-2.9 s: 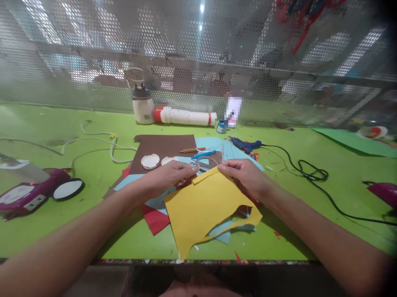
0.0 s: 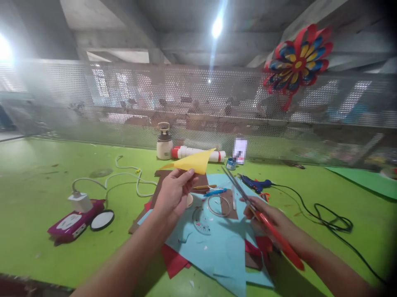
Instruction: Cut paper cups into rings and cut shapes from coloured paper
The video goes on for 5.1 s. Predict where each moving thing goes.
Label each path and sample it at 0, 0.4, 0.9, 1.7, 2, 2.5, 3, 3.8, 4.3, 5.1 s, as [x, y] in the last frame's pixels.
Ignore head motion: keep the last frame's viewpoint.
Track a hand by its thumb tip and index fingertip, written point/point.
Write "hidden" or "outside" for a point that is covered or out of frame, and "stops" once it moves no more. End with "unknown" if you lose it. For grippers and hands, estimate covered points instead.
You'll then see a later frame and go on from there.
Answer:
yellow paper sheet: [194, 162] [197, 160] [205, 173] [206, 175] [205, 176] [206, 176] [206, 177] [204, 180] stops
red and yellow handled scissors: [254, 210] [234, 216] [234, 218] stops
left hand: [195, 170]/[193, 167] [200, 171]/[196, 166] [209, 180]/[207, 176] [210, 182]/[208, 177] [211, 182]/[207, 179] [210, 183]/[207, 179] [210, 183]/[207, 179] [208, 181]/[201, 181] [206, 181]/[201, 186] [205, 181]/[201, 186]
right hand: [248, 217]/[239, 204] [229, 228]/[226, 224] [232, 226]/[220, 214] [231, 226]/[227, 229] [232, 227]/[223, 223] [231, 227]/[221, 220] [231, 226]/[221, 221] [230, 227]/[222, 223] stops

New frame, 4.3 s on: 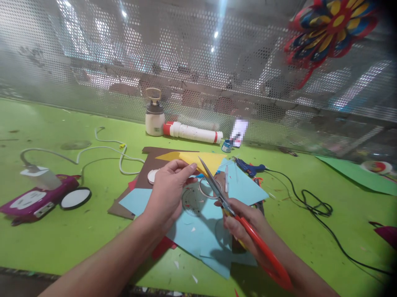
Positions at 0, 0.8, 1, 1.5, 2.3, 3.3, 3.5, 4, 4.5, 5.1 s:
yellow paper sheet: [196, 161] [196, 161] [199, 160] [201, 158] [201, 156] [200, 158] [201, 160] [202, 161] [202, 162] [204, 164]
narrow yellow paper strip: hidden hidden hidden hidden [199, 163] [197, 165] [197, 165] [197, 166] [195, 168] [193, 170]
left hand: [200, 163]/[193, 169] [199, 163]/[193, 169] [199, 163]/[192, 168] [201, 164]/[193, 169] [201, 163]/[194, 166] [201, 164]/[193, 168] [199, 163]/[192, 169] [198, 164]/[191, 169] [194, 160]/[192, 164] [192, 158]/[190, 163]
right hand: [223, 216]/[213, 210] [225, 218]/[214, 211] [226, 217]/[215, 212] [229, 216]/[215, 210] [231, 214]/[215, 210] [230, 214]/[215, 212] [230, 215]/[216, 213] [231, 217]/[217, 215] [229, 219]/[216, 218] [227, 221]/[215, 220]

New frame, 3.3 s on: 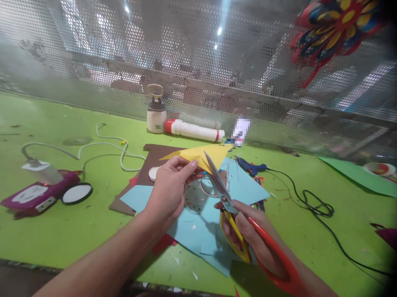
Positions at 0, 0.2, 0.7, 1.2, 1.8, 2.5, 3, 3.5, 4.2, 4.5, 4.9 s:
yellow paper sheet: [202, 156] [203, 157] [204, 158] [205, 159] [207, 162] [206, 165] [206, 166] [207, 168] [210, 170] stops
red and yellow handled scissors: [229, 205] [229, 206] [228, 206] [227, 208] [226, 210] [225, 213] [225, 214] [225, 215] stops
narrow yellow paper strip: [200, 163] [200, 163] [199, 164] [198, 165] [196, 167] [195, 169] [194, 172] [194, 174] [194, 178] stops
left hand: [203, 162]/[195, 166] [202, 161]/[194, 167] [200, 161]/[194, 167] [196, 157]/[194, 161] [194, 156]/[192, 161] [194, 157]/[192, 162] [195, 158]/[192, 163] stops
right hand: [232, 213]/[216, 210] [232, 213]/[218, 212] [233, 215]/[219, 214] [231, 217]/[217, 217] [229, 220]/[216, 218] [228, 220]/[215, 219] [227, 222]/[214, 221] [228, 224]/[215, 224] [225, 224]/[214, 225] stops

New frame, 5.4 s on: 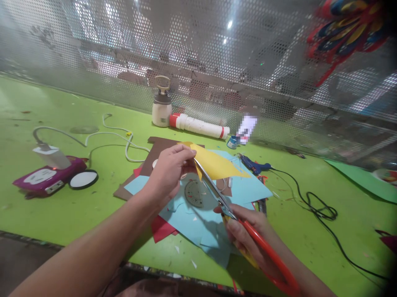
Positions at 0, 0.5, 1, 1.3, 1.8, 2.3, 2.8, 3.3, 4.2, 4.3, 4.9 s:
yellow paper sheet: [215, 163] [215, 163] [213, 161] [209, 159] [206, 154] [205, 153] [209, 160] [207, 148] [210, 160] [210, 161] [208, 156]

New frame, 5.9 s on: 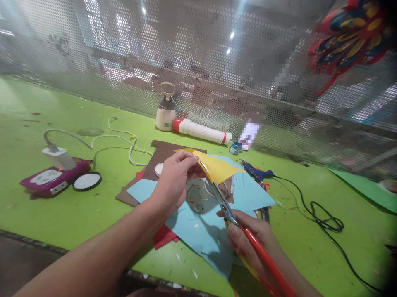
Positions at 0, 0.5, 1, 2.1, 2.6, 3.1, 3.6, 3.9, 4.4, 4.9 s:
yellow paper sheet: [216, 167] [214, 166] [216, 166] [220, 170] [221, 172] [219, 165] [207, 148] [217, 150] [228, 148] [220, 152]
left hand: [203, 157]/[197, 160] [204, 158]/[198, 162] [203, 159]/[197, 164] [204, 159]/[202, 164] [203, 159]/[201, 165] [200, 155]/[199, 158] [195, 153]/[196, 152] [205, 157]/[207, 155] [218, 164]/[220, 163] [220, 165]/[222, 166]
right hand: [227, 223]/[218, 221] [228, 223]/[218, 225] [227, 228]/[218, 224] [233, 221]/[229, 238] [231, 220]/[239, 250] [233, 220]/[236, 245] [224, 223]/[221, 215] [227, 216]/[220, 207] [227, 215]/[222, 215] [226, 217]/[222, 212]

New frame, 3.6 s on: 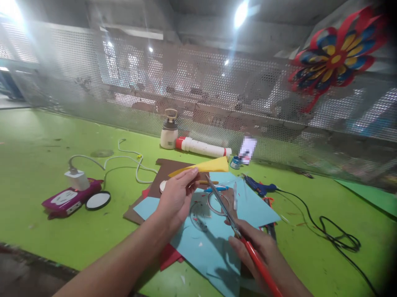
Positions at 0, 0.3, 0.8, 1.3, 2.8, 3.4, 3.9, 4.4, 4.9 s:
yellow paper sheet: [206, 167] [214, 169] [224, 166] [217, 170] [207, 169] [154, 147] [159, 163] [164, 168] [164, 168]
red and yellow handled scissors: [236, 229] [236, 227] [238, 226] [238, 228] [266, 249] [242, 249] stops
left hand: [197, 170]/[198, 170] [205, 175]/[207, 173] [217, 181]/[219, 179] [219, 181]/[221, 182] [197, 173]/[191, 178] [145, 141]/[148, 142] [154, 153]/[153, 151] [159, 155]/[156, 150] [204, 180]/[205, 176]
right hand: [227, 239]/[224, 232] [229, 232]/[223, 223] [229, 230]/[225, 231] [228, 232]/[225, 228] [250, 260]/[248, 253] [252, 264]/[242, 251] [242, 217]/[239, 208] [227, 209]/[228, 204] [223, 204]/[224, 198]

